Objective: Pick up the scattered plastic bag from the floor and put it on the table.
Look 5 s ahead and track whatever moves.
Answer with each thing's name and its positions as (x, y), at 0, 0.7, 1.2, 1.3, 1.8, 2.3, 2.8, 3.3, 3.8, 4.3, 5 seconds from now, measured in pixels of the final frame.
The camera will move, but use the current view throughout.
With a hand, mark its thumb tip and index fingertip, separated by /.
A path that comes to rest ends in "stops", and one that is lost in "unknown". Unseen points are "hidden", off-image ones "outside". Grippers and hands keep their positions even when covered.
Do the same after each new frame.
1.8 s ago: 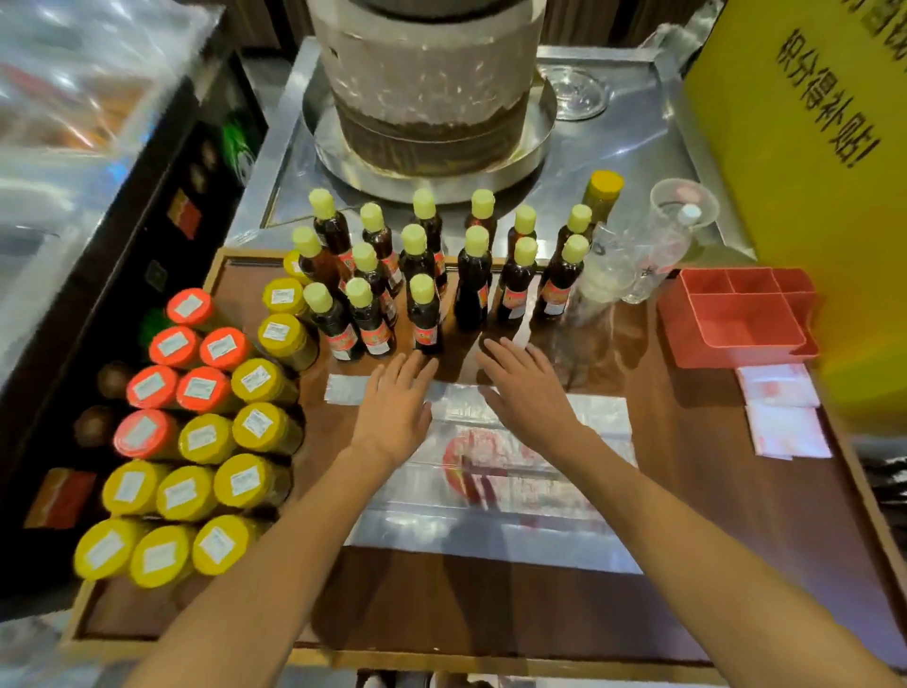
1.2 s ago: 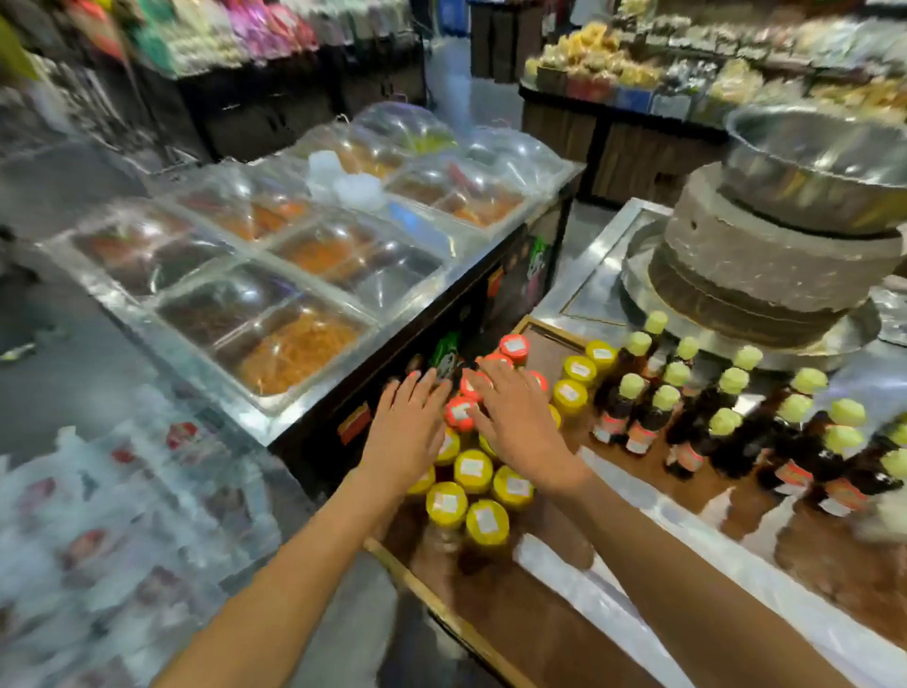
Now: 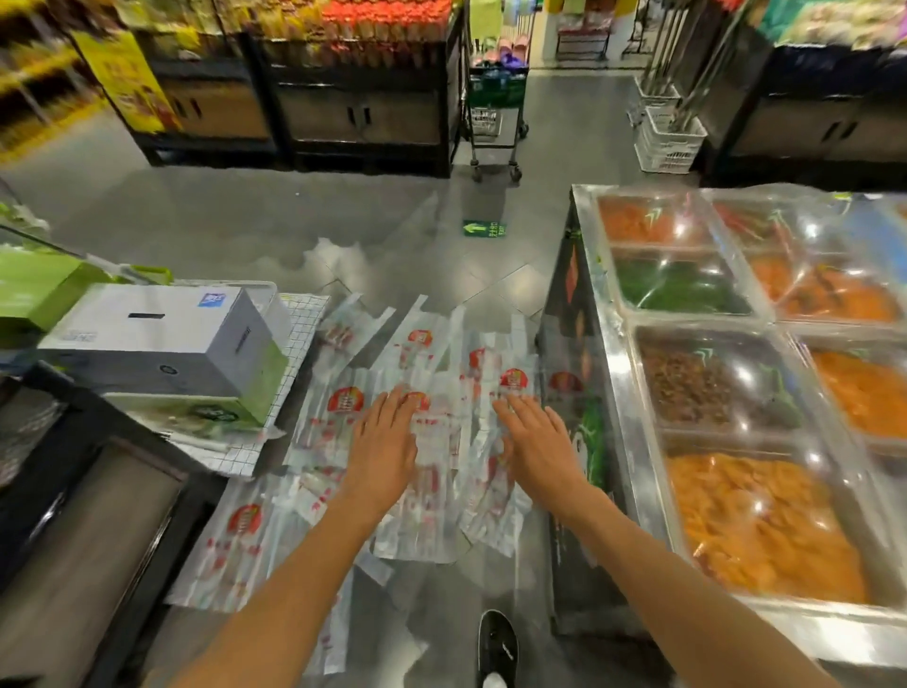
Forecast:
translucent plastic bag with red logo: (417, 504) (417, 504) (417, 504) (417, 504) (414, 498) (411, 491) (426, 483) (429, 415) (386, 398) (335, 297) (658, 546)
translucent plastic bag with red logo: (496, 499) (496, 499) (496, 499) (496, 499) (503, 483) (499, 484) (476, 475) (448, 446) (411, 403) (424, 332) (668, 560)
left hand: (407, 443)/(414, 401) (415, 446)/(412, 423) (441, 508)/(442, 489) (446, 510)/(448, 494) (455, 510)/(445, 500) (436, 493)/(435, 495) (425, 471)/(423, 448) (443, 405)/(449, 409) (440, 355)/(442, 367) (411, 329)/(420, 336) (694, 480)/(679, 467)
right hand: (510, 434)/(499, 395) (482, 431)/(482, 416) (478, 478)/(482, 463) (474, 479)/(478, 467) (464, 479)/(483, 475) (475, 479)/(474, 480) (480, 466)/(481, 467) (469, 415)/(470, 419) (452, 376)/(455, 368) (447, 342)/(443, 311) (790, 611)/(812, 614)

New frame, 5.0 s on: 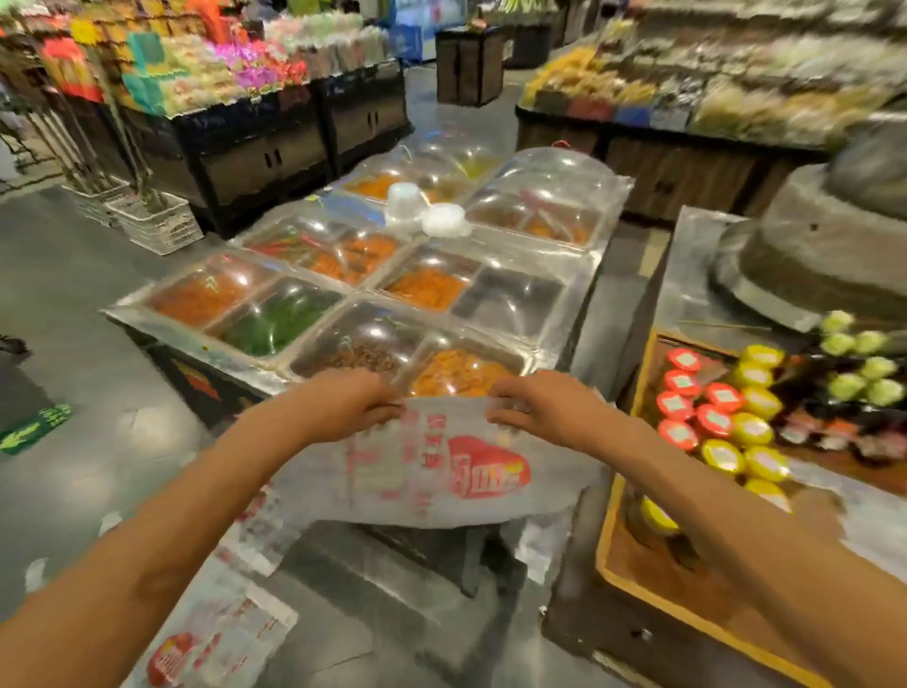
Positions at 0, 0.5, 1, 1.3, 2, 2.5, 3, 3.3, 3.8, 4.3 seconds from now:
translucent plastic bag with red logo: (425, 465) (835, 528) outside outside outside outside hidden hidden hidden hidden
translucent plastic bag with red logo: (439, 465) (822, 530) outside outside outside outside outside outside outside hidden
left hand: (401, 413)/(389, 416) (778, 432)/(773, 437) outside outside outside outside outside (870, 451)/(869, 403) (612, 497)/(595, 446) outside
right hand: (490, 416)/(496, 406) outside outside outside outside outside outside outside/(901, 409) (659, 459)/(632, 418) (362, 674)/(305, 646)

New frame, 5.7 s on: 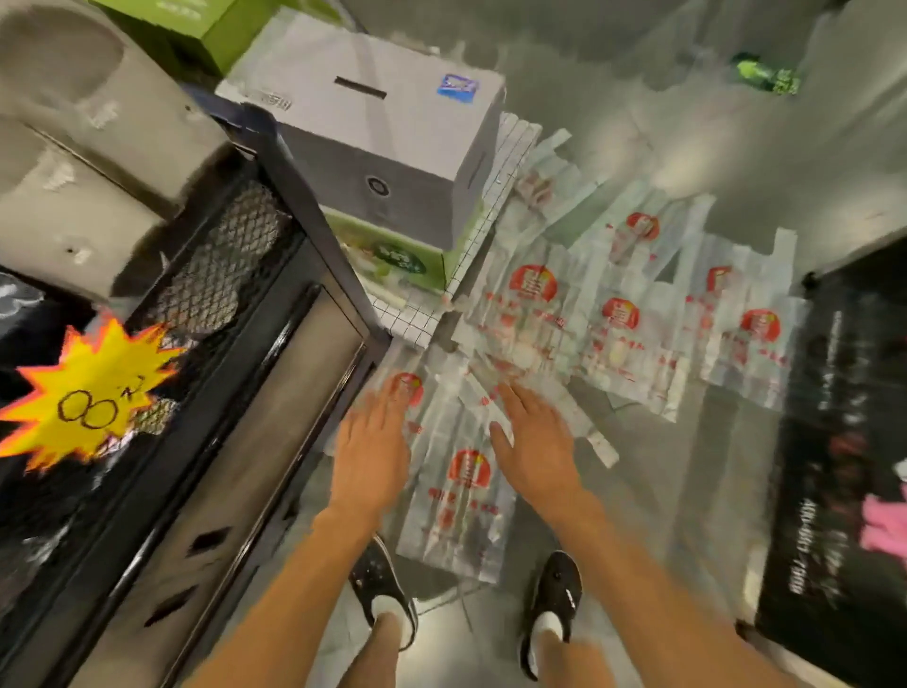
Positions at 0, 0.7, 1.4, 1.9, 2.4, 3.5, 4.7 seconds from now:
translucent plastic bag with red logo: (394, 401) (394, 401) (388, 408) (416, 397) (560, 334) outside hidden
translucent plastic bag with red logo: (461, 489) (461, 489) (459, 481) (476, 451) (643, 419) outside hidden
left hand: (395, 436)/(399, 384) (416, 456)/(416, 431) (417, 457)/(415, 443) (409, 436)/(411, 433) (545, 383)/(568, 370) outside unknown
right hand: (490, 420)/(497, 383) (430, 451)/(443, 444) (448, 442)/(448, 447) (501, 438)/(502, 437) (685, 433)/(688, 422) outside unknown

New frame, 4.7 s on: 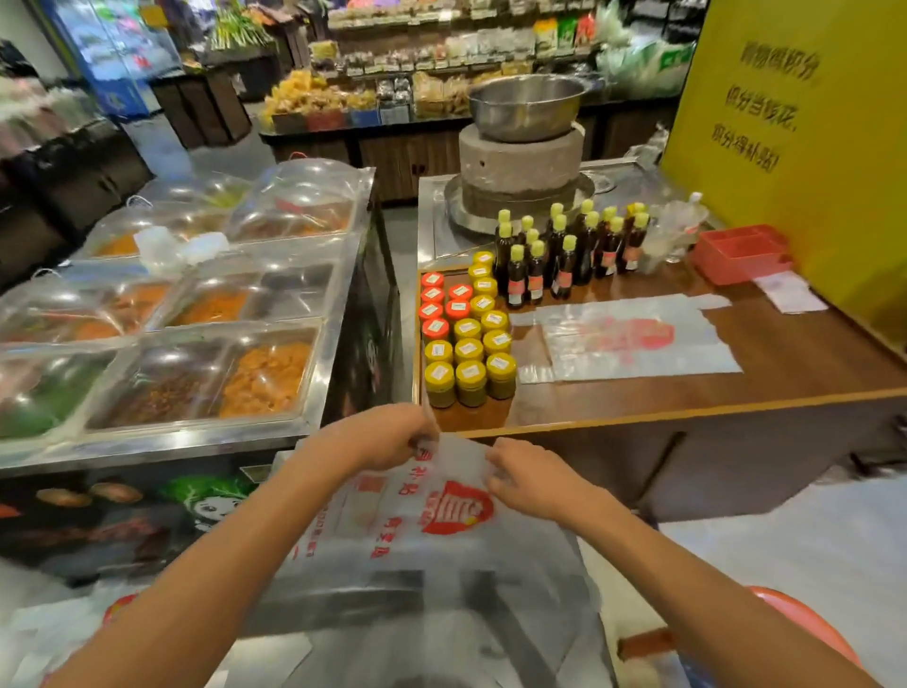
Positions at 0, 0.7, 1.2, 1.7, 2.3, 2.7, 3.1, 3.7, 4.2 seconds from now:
translucent plastic bag with red logo: (418, 518) (584, 368) (609, 307) (654, 305) (648, 308) (648, 305) hidden hidden hidden
translucent plastic bag with red logo: (432, 518) (583, 385) (607, 329) (648, 328) (642, 327) (641, 325) (628, 303) (628, 303) hidden
left hand: (417, 451)/(436, 451) (538, 324)/(551, 316) (565, 292)/(573, 290) (598, 286)/(606, 287) (585, 292)/(588, 294) (609, 288)/(608, 275) (601, 273)/(595, 251) (439, 319)/(418, 289) (309, 565)/(248, 533)
right hand: (482, 477)/(499, 477) (679, 346)/(679, 344) (749, 306)/(729, 300) (748, 273)/(737, 270) (709, 268)/(701, 269) (688, 279)/(678, 272) (624, 261)/(614, 248) (462, 292)/(438, 278) (307, 473)/(258, 469)

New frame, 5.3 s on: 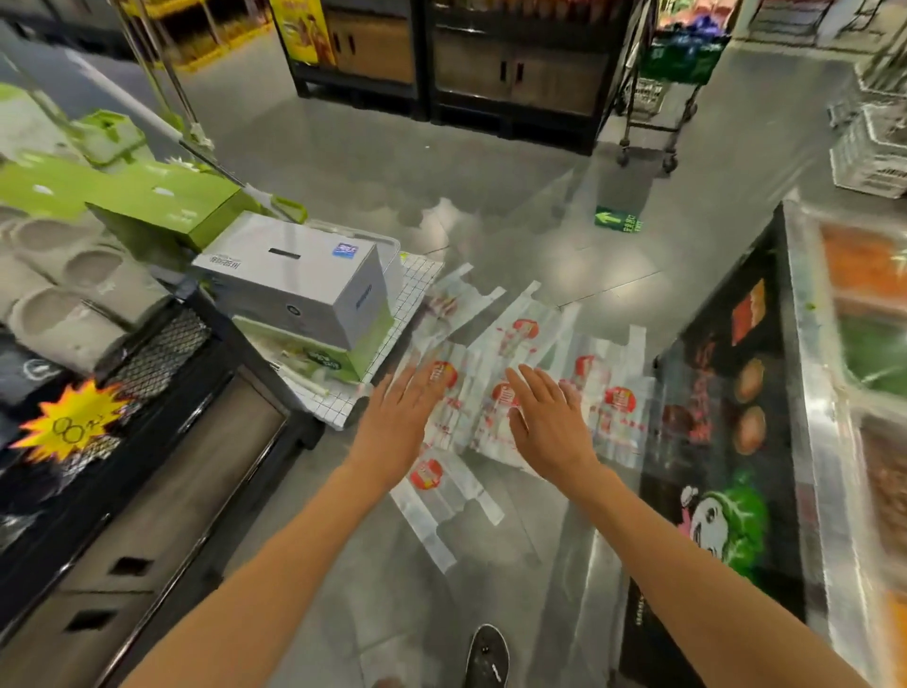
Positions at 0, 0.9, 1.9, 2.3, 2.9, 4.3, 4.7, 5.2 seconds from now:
translucent plastic bag with red logo: (432, 485) (432, 485) (403, 482) (415, 476) (412, 480) (506, 268) (517, 273) (552, 338)
translucent plastic bag with red logo: (503, 414) (503, 414) (503, 414) (506, 419) (504, 413) (521, 256) (522, 273) (572, 342)
left hand: (402, 447)/(436, 378) (392, 469)/(414, 434) (452, 479)/(430, 465) (452, 498)/(441, 477) (435, 497)/(436, 486) (503, 240)/(507, 246) (544, 248)/(549, 249) (620, 347)/(639, 366)
right hand: (515, 402)/(511, 364) (475, 402)/(476, 389) (500, 444)/(502, 440) (476, 434)/(495, 427) (491, 428)/(493, 430) (525, 279)/(516, 274) (520, 284)/(523, 259) (643, 376)/(675, 326)

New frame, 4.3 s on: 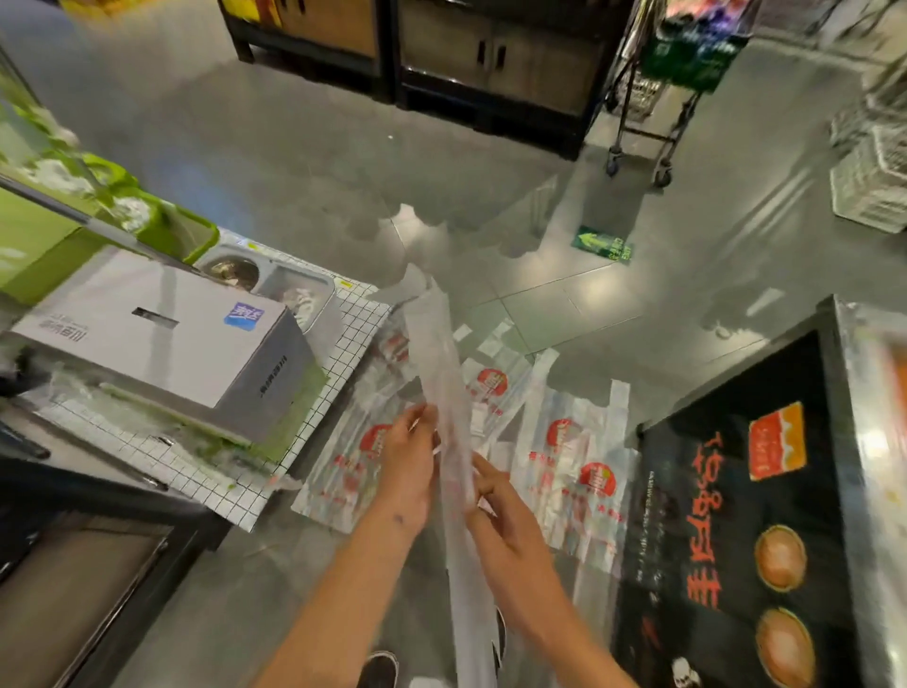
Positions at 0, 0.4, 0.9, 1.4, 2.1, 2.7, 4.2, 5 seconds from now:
translucent plastic bag with red logo: (442, 454) (449, 544) outside outside hidden hidden hidden hidden
translucent plastic bag with red logo: (461, 482) (452, 582) outside hidden hidden hidden hidden hidden
left hand: (440, 405)/(447, 407) (501, 491)/(511, 477) outside unknown
right hand: (469, 505)/(456, 488) (448, 599)/(458, 532) outside unknown

